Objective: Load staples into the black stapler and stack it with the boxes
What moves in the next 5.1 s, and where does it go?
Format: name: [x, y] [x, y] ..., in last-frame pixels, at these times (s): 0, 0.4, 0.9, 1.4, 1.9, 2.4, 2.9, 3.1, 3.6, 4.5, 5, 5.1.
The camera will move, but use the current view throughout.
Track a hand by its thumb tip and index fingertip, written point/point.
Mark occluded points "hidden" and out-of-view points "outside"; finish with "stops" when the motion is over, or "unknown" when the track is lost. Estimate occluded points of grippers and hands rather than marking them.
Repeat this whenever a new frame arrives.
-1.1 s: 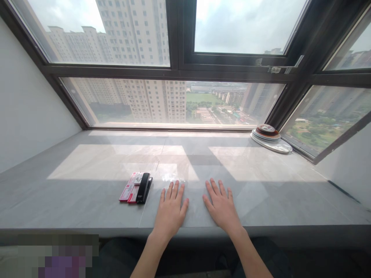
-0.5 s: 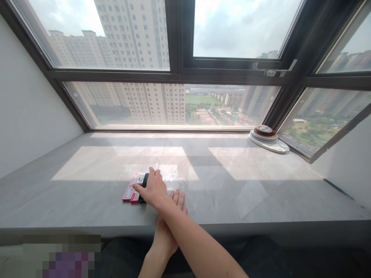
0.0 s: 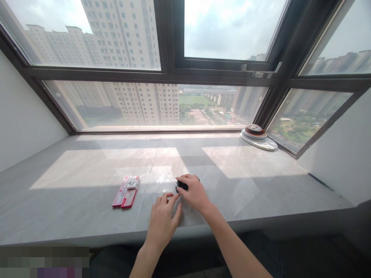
black stapler: [183, 185] [188, 181] [194, 180] [194, 180] [194, 180] [194, 180] [194, 180] [195, 180] [194, 186] [197, 187] [186, 188] [190, 186]
pink staple box: [129, 198] [129, 198] [131, 194] [185, 201] [197, 199] [193, 200] [197, 201] [196, 201] stops
strip of metal staples: hidden hidden hidden hidden hidden [197, 198] [197, 202] [193, 202] [192, 197] [190, 188] hidden hidden
left hand: [179, 206]/[182, 197] [181, 198]/[183, 186] [142, 198]/[137, 188] [184, 207]/[185, 194] [186, 205]/[188, 198] [185, 206]/[187, 198] [191, 204]/[190, 194] [178, 188]/[176, 183] [182, 196]/[182, 191] [182, 194]/[182, 189] [176, 197]/[179, 189] [178, 203]/[187, 192]
right hand: [181, 187]/[175, 179] [196, 169]/[197, 165] [214, 190]/[214, 184] [191, 197]/[193, 202] [204, 193]/[204, 194] [202, 195]/[200, 196] [201, 206]/[200, 197] [197, 202]/[194, 198] [186, 188]/[184, 188] [207, 181]/[204, 178] [191, 189]/[189, 188] [193, 187]/[192, 185]

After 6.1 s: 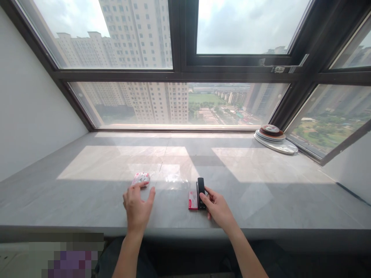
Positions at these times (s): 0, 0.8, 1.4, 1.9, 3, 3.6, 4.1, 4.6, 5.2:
black stapler: [201, 193] [202, 194] [201, 194] [202, 194] [202, 193] [238, 182] [252, 179] stops
pink staple box: [193, 200] [193, 200] [193, 200] [193, 200] [195, 209] [235, 196] [246, 192] stops
pink staple box: [131, 192] [194, 199] [194, 200] [194, 200] [194, 206] [235, 193] [246, 189] stops
pink staple box: [137, 178] [137, 178] [135, 182] [187, 197] [194, 198] [235, 188] [246, 183] stops
small white patterned box: [144, 179] [144, 179] [144, 179] [144, 179] [194, 184] [230, 174] [239, 172] stops
left hand: [155, 190]/[151, 183] [199, 211]/[199, 192] [137, 184]/[139, 174] [186, 207]/[186, 189] [190, 179]/[192, 181] [232, 174]/[225, 174] [238, 176]/[226, 169] [188, 194]/[188, 182] [190, 192]/[188, 178]
right hand: [203, 194]/[202, 186] [203, 195]/[202, 188] [203, 194]/[202, 188] [203, 195]/[202, 188] [199, 213]/[199, 196] [239, 197]/[237, 192] [259, 190]/[263, 174] [207, 195]/[206, 180] unknown

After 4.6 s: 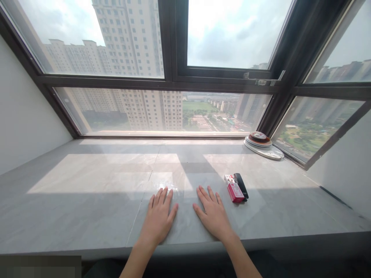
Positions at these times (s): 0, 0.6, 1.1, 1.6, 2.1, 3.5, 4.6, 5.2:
black stapler: [242, 186] [242, 186] [242, 186] [242, 186] [238, 181] [189, 198] [191, 198] [185, 198]
pink staple box: [237, 200] [237, 200] [237, 200] [237, 200] hidden [172, 207] [173, 200] [183, 217]
pink staple box: [236, 197] [236, 197] [236, 197] [236, 197] hidden [173, 203] [152, 192] [152, 192]
pink staple box: [236, 191] [236, 191] [236, 191] [236, 191] [235, 188] [173, 198] [137, 204] [137, 204]
small white patterned box: [230, 179] [230, 179] [230, 179] [230, 179] [228, 179] [180, 187] [182, 182] [182, 182]

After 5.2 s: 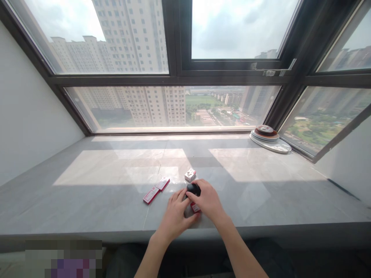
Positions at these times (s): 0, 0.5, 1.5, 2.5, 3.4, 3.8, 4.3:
black stapler: [194, 189] [208, 188] [208, 188] [207, 189] [192, 189] [198, 188] [208, 184]
pink staple box: [195, 207] [195, 207] [195, 207] [196, 202] [195, 204] [160, 203] [166, 195]
left hand: [197, 213]/[199, 196] [193, 212]/[194, 201] [190, 210]/[191, 200] [188, 202]/[188, 209] [200, 206]/[197, 201] [166, 201]/[162, 201] [171, 194]/[170, 181]
right hand: [192, 191]/[191, 185] [231, 182]/[224, 188] [190, 189]/[189, 192] [208, 200]/[210, 208] [192, 191]/[194, 187] [198, 188]/[201, 185] [205, 180]/[207, 179]

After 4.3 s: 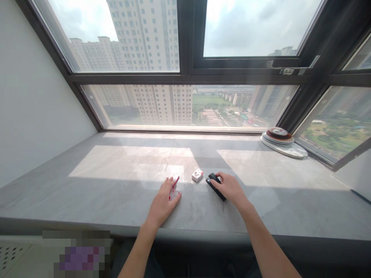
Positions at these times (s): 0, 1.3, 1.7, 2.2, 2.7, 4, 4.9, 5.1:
black stapler: [216, 186] [155, 184] stops
pink staple box: [174, 195] hidden hidden [147, 191] stops
pink staple box: [174, 182] hidden hidden [146, 176] stops
small white patterned box: [198, 175] [149, 175] stops
left hand: [179, 194]/[178, 180] [151, 182]/[152, 176] [154, 185]/[158, 177] [198, 198]/[199, 183] [198, 198]/[198, 184] [194, 200]/[193, 215] [193, 197]/[199, 210] [189, 197]/[195, 207]
right hand: [213, 181]/[216, 181] [154, 186]/[155, 185] [186, 184]/[187, 175] [210, 197]/[211, 183] [209, 199]/[211, 185] [217, 197]/[218, 213] [223, 198]/[216, 209] [226, 198]/[218, 207]

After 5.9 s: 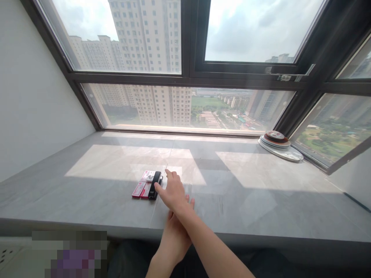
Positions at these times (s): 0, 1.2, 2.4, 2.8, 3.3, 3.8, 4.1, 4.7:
black stapler: [155, 185] [209, 184] stops
pink staple box: [146, 191] [146, 191] [212, 202] [203, 202] [210, 203] stops
strip of metal staples: hidden hidden hidden hidden [212, 202] [211, 203] [211, 204] [211, 190]
left hand: [192, 221]/[196, 201] [194, 202]/[196, 189] [200, 207]/[202, 193] [199, 208]/[202, 193] [200, 200]/[200, 197] [203, 199]/[203, 197] [206, 200]/[206, 199] [194, 193]/[193, 186]
right hand: [157, 184]/[166, 170] [233, 177]/[227, 170] [222, 198]/[223, 202] [209, 201]/[207, 204] [221, 207]/[217, 198] [216, 209]/[213, 198] [216, 209]/[214, 200] [211, 197]/[208, 195]

